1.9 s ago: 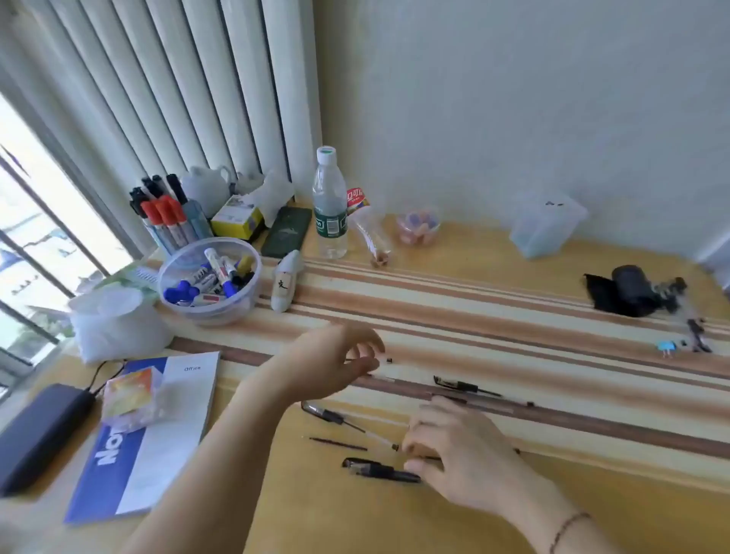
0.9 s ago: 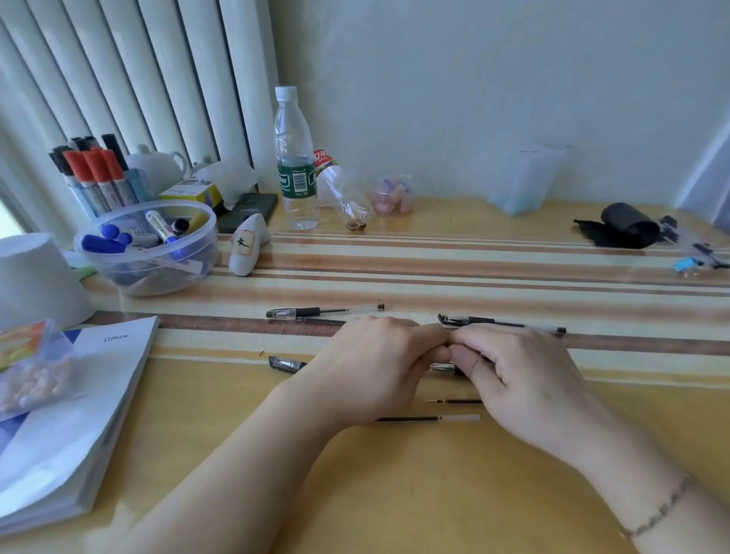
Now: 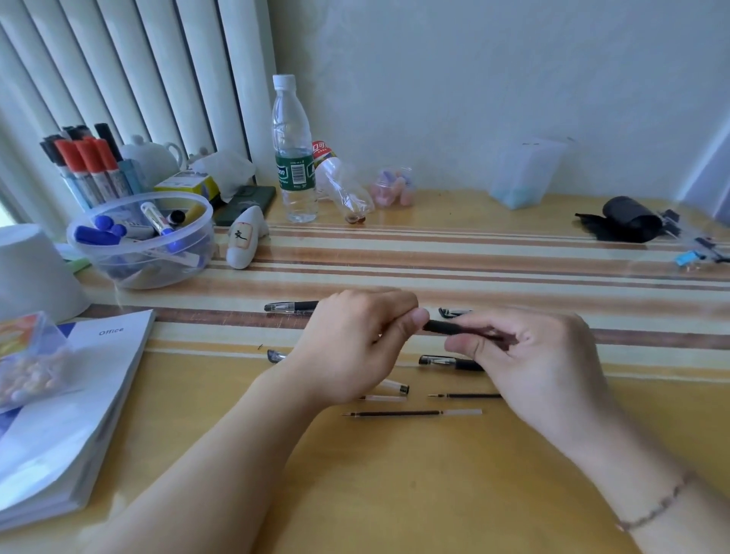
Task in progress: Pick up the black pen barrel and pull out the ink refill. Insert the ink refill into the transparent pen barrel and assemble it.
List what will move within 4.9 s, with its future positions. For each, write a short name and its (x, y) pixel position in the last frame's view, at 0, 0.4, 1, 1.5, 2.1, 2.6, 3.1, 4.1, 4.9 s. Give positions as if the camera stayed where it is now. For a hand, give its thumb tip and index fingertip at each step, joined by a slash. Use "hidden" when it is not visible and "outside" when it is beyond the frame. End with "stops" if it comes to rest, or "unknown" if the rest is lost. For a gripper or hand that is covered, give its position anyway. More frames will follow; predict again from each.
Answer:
black gel pen with clear barrel: (459, 330) (446, 329) (498, 360) (503, 346) (536, 309) (530, 311) (492, 332) (465, 330) (463, 334)
black ink refill: hidden hidden (371, 254) (466, 411) (444, 462) stops
black ink refill: (414, 412) (414, 412) (414, 412) (467, 329) (478, 301) (461, 287) (392, 280) (402, 291) (422, 322)
left hand: (424, 305)/(391, 334) (426, 300)/(391, 348) (315, 243)/(318, 271) (393, 336)/(382, 351) (393, 438)/(419, 394) (408, 311)/(407, 291) (370, 263)/(383, 273) (388, 282)/(399, 288) (433, 336)/(421, 295)
right hand: (449, 338)/(449, 323) (449, 328)/(459, 338) (455, 386)/(461, 367) (473, 367)/(486, 376) (504, 318)/(516, 333) (485, 317)/(488, 324) (500, 292)/(453, 314) (457, 336)/(445, 342) (460, 346)/(438, 322)

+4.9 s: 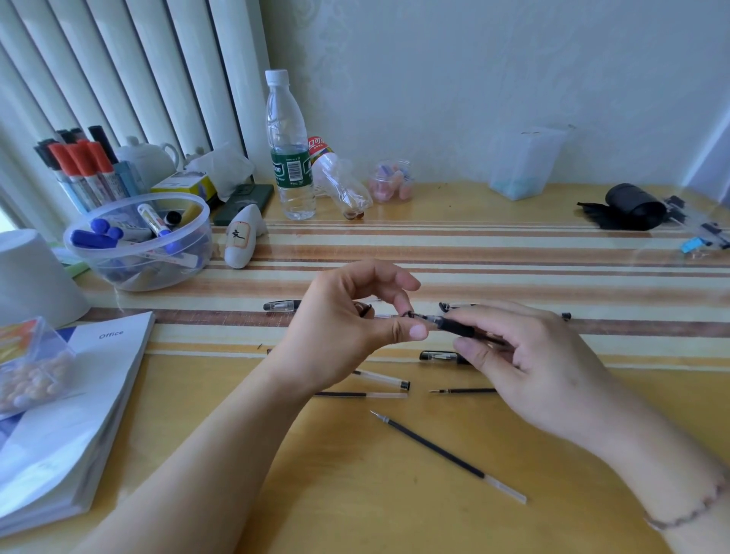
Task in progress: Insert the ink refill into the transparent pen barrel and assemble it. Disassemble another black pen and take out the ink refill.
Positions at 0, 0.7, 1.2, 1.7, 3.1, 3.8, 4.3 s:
black gel pen with clear barrel: (462, 329) (457, 354) (462, 346) (453, 331) (448, 342) (422, 450) (446, 464)
black gel pen with clear barrel: (367, 375) (367, 375) (367, 375) (367, 375) (367, 375) (344, 370) (416, 340)
left hand: (432, 331)/(419, 291) (430, 358)/(447, 298) (433, 338)/(424, 324) (426, 326)/(419, 318) (420, 346)/(417, 344) (339, 372)/(344, 360) (400, 340)/(409, 339)
right hand: (459, 341)/(436, 317) (438, 360)/(453, 355) (444, 362)/(456, 346) (458, 338)/(458, 350) (455, 357)/(438, 338) (405, 477)/(405, 423) (430, 349)/(420, 337)

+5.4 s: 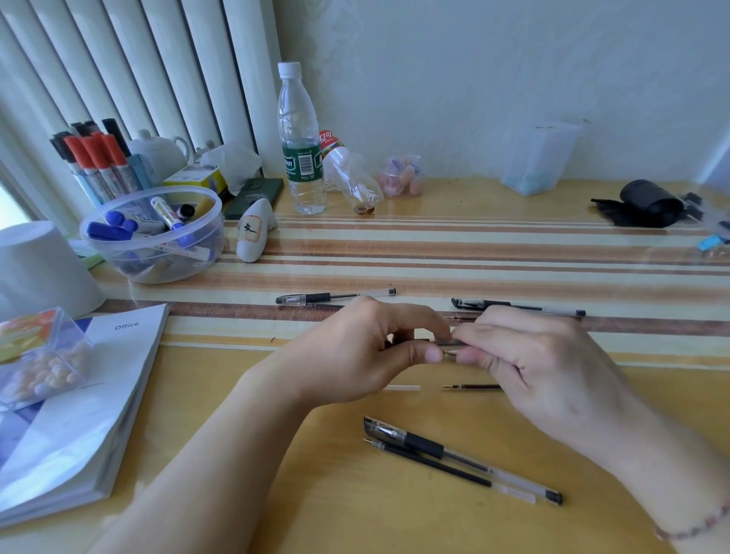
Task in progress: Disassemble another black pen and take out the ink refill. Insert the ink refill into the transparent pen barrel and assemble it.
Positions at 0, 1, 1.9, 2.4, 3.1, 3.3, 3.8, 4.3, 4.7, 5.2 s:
black gel pen with clear barrel: (454, 343) (453, 323) (565, 287) (563, 277) (513, 298) (519, 293) (462, 337) (449, 305) (473, 316) (471, 329)
black ink refill: hidden hidden (393, 271) (488, 282) (443, 296) (445, 292) (394, 346) (363, 388) stops
black ink refill: (399, 387) (399, 387) (399, 387) (399, 387) (399, 387) (394, 388) (319, 275) (371, 312) (399, 316) (417, 325)
left hand: (441, 348)/(447, 340) (417, 298)/(387, 334) (343, 255)/(342, 283) (387, 348)/(386, 346) (388, 371)/(393, 373) (391, 371)/(397, 375) (309, 276)/(315, 286) (364, 313)/(370, 324) (375, 304)/(399, 316) (395, 315)/(411, 326)
right hand: (472, 342)/(449, 343) (479, 315)/(464, 331) (511, 287)/(506, 296) (524, 287)/(516, 286) (478, 302)/(478, 297) (481, 299)/(481, 293) (427, 348)/(420, 320) (441, 317)/(425, 318) (456, 310)/(440, 296) (447, 332)/(435, 318)

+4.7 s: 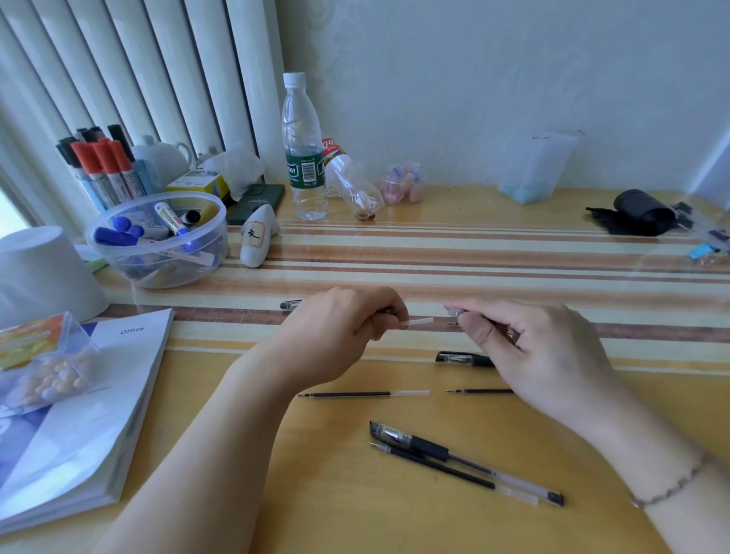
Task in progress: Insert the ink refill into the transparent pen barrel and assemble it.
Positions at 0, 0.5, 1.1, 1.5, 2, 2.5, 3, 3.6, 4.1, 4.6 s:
black gel pen with clear barrel: (477, 322) (475, 335) (487, 299) (487, 312) (485, 322) (477, 335) (476, 340) (477, 339) (459, 333) (464, 322)
black ink refill: (405, 322) (423, 331) (453, 251) (427, 278) (455, 299) hidden hidden hidden hidden hidden
left hand: (380, 310)/(403, 322) (399, 321)/(415, 332) (401, 269)/(397, 243) (407, 287)/(388, 277) (405, 293)/(395, 284) (439, 320)/(428, 309) (442, 336)/(432, 324) (440, 329)/(432, 321) (436, 329)/(429, 319) (398, 331)/(425, 301)
right hand: (461, 317)/(444, 303) (451, 337)/(439, 324) (478, 303)/(468, 296) (465, 316)/(459, 304) (462, 323)/(461, 306) (448, 341)/(451, 322) (449, 341)/(438, 326) (450, 348)/(453, 328) (462, 333)/(466, 355) (469, 329)/(466, 343)

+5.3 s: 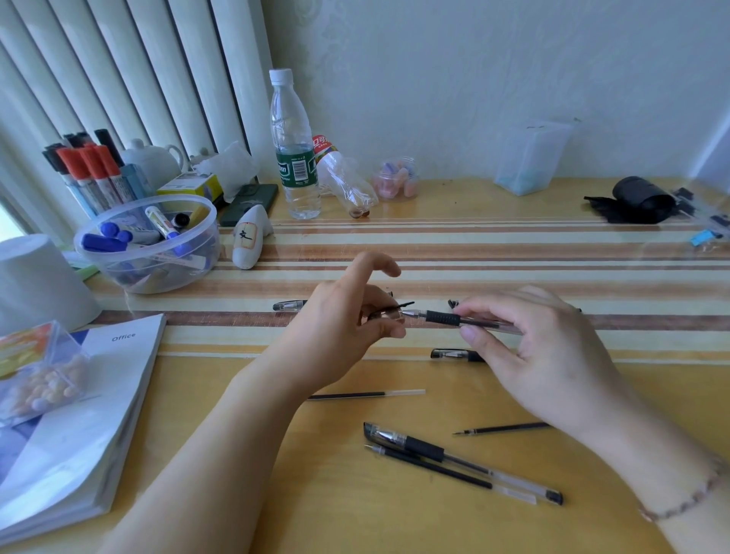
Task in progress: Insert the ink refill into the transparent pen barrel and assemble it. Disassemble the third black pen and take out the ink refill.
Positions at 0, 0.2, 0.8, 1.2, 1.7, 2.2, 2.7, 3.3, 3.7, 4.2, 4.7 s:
black gel pen with clear barrel: (465, 321) (470, 312) (460, 331) (401, 336) (361, 358) (404, 375) stops
black gel pen with clear barrel: (473, 356) (473, 356) (473, 356) (473, 356) (499, 346) (469, 340) (487, 333) (486, 329) (489, 331) (501, 305) (483, 336)
black ink refill: hidden hidden hidden hidden hidden hidden hidden hidden hidden (451, 296) (441, 342)
left hand: (407, 324)/(398, 275) (405, 313)/(404, 270) (420, 336)/(437, 303) (374, 334)/(395, 329) (355, 356)/(354, 340) (447, 346)/(456, 337) (436, 339)/(424, 318) (431, 309)/(404, 340) (440, 314)/(423, 349) (397, 301)/(399, 324) (423, 337)/(415, 347)
right hand: (464, 331)/(456, 311) (472, 323)/(461, 303) (461, 341)/(446, 292) (465, 326)/(460, 297) (487, 348)/(493, 345) (459, 338)/(450, 348) (481, 327)/(472, 341) (454, 344)/(459, 325) (454, 351)/(471, 334) (471, 332)/(475, 303) (464, 343)/(463, 336)

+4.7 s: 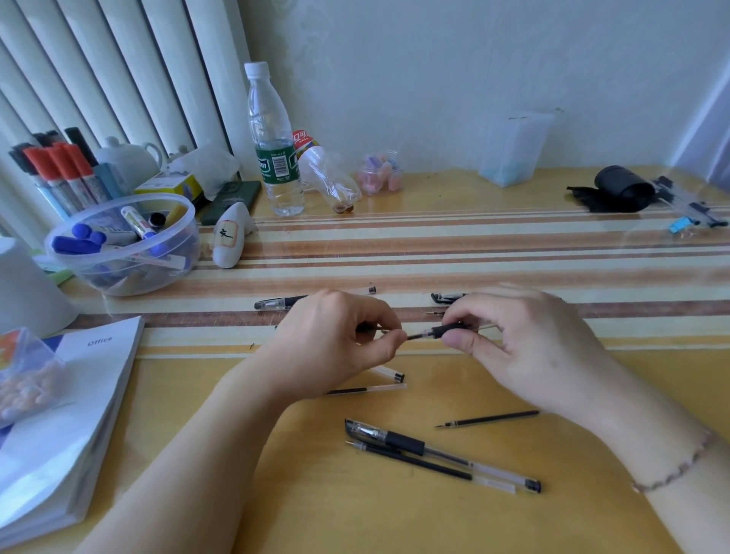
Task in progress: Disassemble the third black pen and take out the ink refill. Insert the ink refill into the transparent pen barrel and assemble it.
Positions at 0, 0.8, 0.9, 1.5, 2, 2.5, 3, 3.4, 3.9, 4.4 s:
black gel pen with clear barrel: (459, 329) (521, 327) (526, 333) (518, 376) (518, 364) (509, 333) (508, 332) (513, 316) (540, 285) (539, 284)
black ink refill: (417, 336) (483, 350) (490, 360) (505, 381) stops
black ink refill: (505, 417) (505, 417) (505, 417) (495, 420) (485, 378) (464, 336) (463, 335) (459, 330) (442, 290) (446, 292)
left hand: (403, 332)/(396, 342) (398, 308)/(391, 322) (390, 302)/(384, 315) (396, 315)/(389, 326) (401, 335)/(403, 326) (422, 335)/(419, 326) (423, 332)/(420, 329) (411, 336)/(408, 338) (386, 306)/(384, 309) (389, 306)/(387, 309)
right hand: (443, 336)/(443, 329) (488, 359)/(501, 351) (498, 366)/(511, 355) (500, 435)/(499, 408) (490, 379)/(502, 381) (484, 338)/(489, 342) (478, 339)/(488, 343) (453, 343)/(463, 323) (504, 282)/(487, 272) (503, 282)/(495, 281)

